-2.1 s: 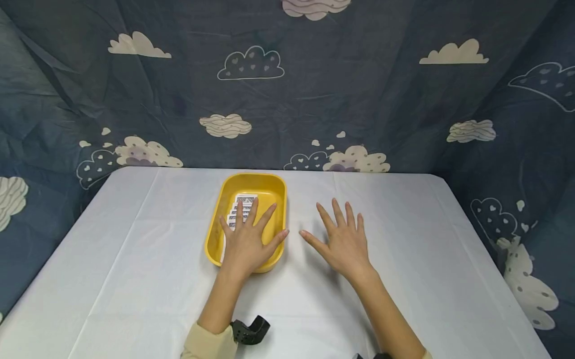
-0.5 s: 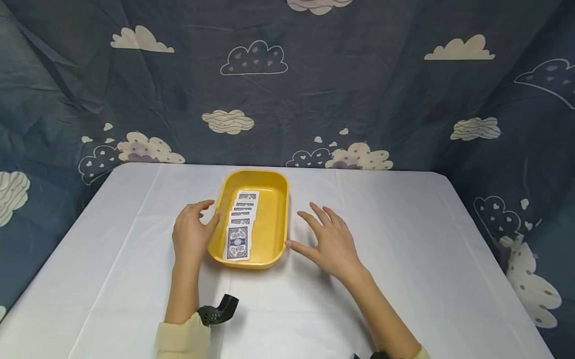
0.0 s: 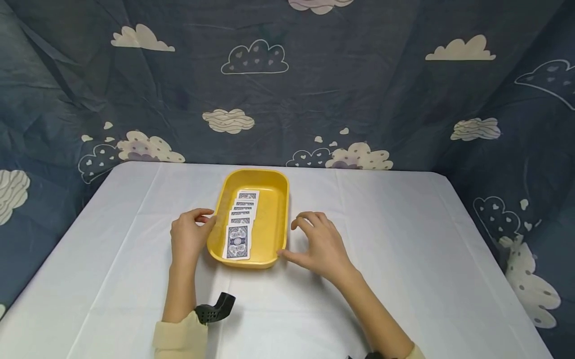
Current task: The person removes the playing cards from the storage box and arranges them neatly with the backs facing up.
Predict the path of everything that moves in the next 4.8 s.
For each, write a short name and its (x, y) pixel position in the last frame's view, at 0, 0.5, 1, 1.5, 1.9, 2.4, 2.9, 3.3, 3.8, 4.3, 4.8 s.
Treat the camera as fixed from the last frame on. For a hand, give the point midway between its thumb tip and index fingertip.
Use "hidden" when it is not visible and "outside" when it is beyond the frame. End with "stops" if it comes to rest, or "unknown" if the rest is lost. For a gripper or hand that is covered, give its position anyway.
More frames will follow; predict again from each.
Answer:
blue-backed playing card: (237, 242) (237, 242) (237, 242) (237, 242) (237, 242) (237, 241) (237, 238) (243, 225) (294, 202) (304, 214) (300, 217)
right hand: (294, 240) (269, 241) (244, 238) (244, 238) (244, 238) (244, 239) (243, 237) (251, 224) (299, 204) (309, 214) (305, 215)

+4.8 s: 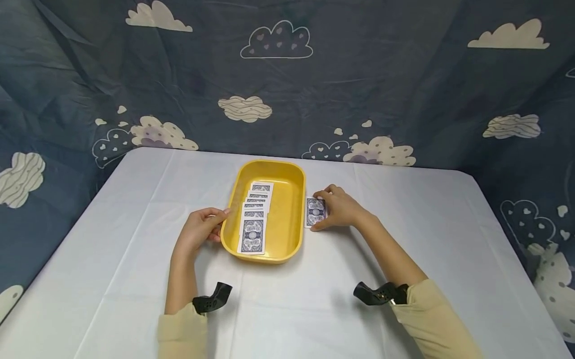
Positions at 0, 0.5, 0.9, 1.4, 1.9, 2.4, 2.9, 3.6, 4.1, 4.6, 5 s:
blue-backed playing card: (252, 235) (252, 235) (252, 235) (252, 235) (250, 234) (249, 230) (284, 210) (346, 214) (342, 213) stops
right hand: (320, 211) (317, 192) (285, 196) (255, 233) (258, 234) (258, 229) (291, 211) (351, 213) (348, 214) (348, 214) (340, 198)

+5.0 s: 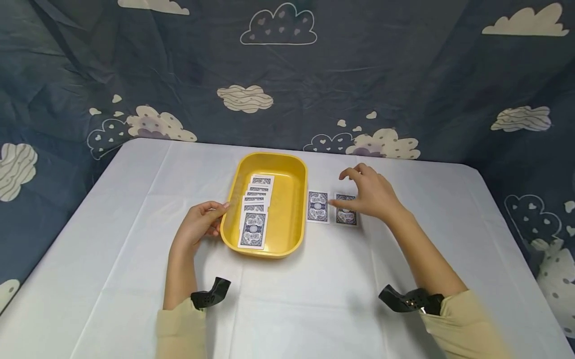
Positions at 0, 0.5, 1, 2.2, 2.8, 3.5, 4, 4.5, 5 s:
blue-backed playing card: (252, 229) (252, 229) (252, 229) (255, 212) (326, 191) (378, 210) (376, 213) stops
right hand: (343, 192) (292, 198) (258, 226) (264, 212) (331, 193) (381, 210) (380, 213) (379, 213) (348, 190)

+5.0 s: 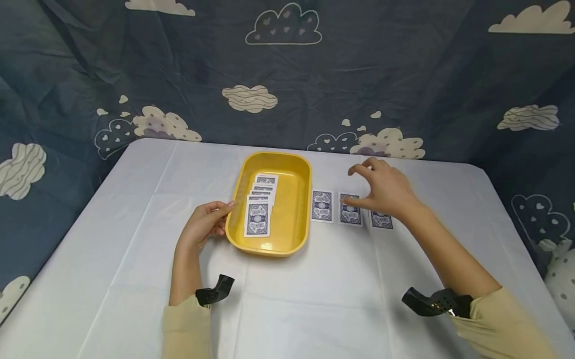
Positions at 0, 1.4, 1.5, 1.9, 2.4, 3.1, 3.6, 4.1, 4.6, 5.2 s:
blue-backed playing card: (257, 219) (255, 220) (257, 220) (258, 222) (267, 209) (364, 196) (411, 217) stops
right hand: (353, 189) (263, 220) (263, 220) (263, 223) (272, 210) (366, 196) (412, 218) (410, 217) (376, 190) (286, 197)

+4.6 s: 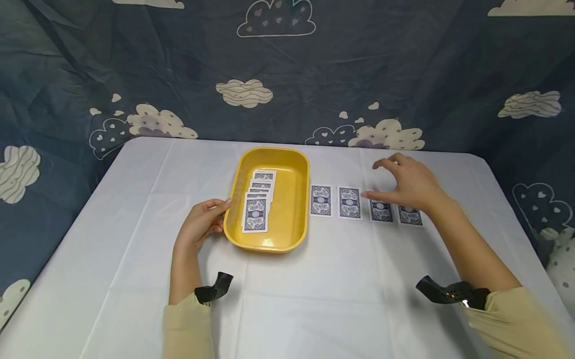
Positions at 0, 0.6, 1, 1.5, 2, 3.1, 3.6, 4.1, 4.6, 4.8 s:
blue-backed playing card: (255, 214) (255, 214) (255, 214) (253, 216) (258, 201) (403, 193) (441, 215) stops
right hand: (375, 183) (284, 192) (260, 209) (263, 217) (269, 202) (408, 196) (445, 215) (435, 207) (350, 191) (313, 195)

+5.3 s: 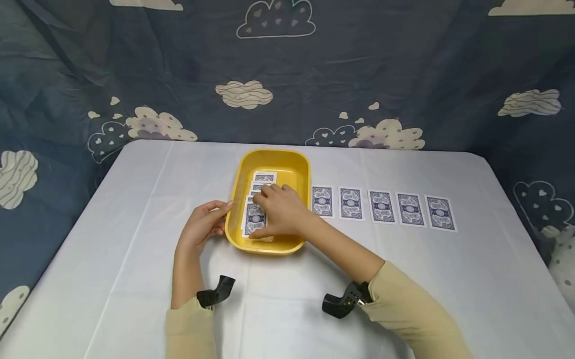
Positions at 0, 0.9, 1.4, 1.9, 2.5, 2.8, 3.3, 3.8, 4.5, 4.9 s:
blue-backed playing card: (255, 219) (252, 213) (300, 183) (334, 211) (322, 244) (322, 244) (317, 249) stops
right hand: (263, 218) (260, 214) (304, 186) (337, 213) (325, 245) (325, 244) (327, 219) (283, 210) (257, 212) (257, 215)

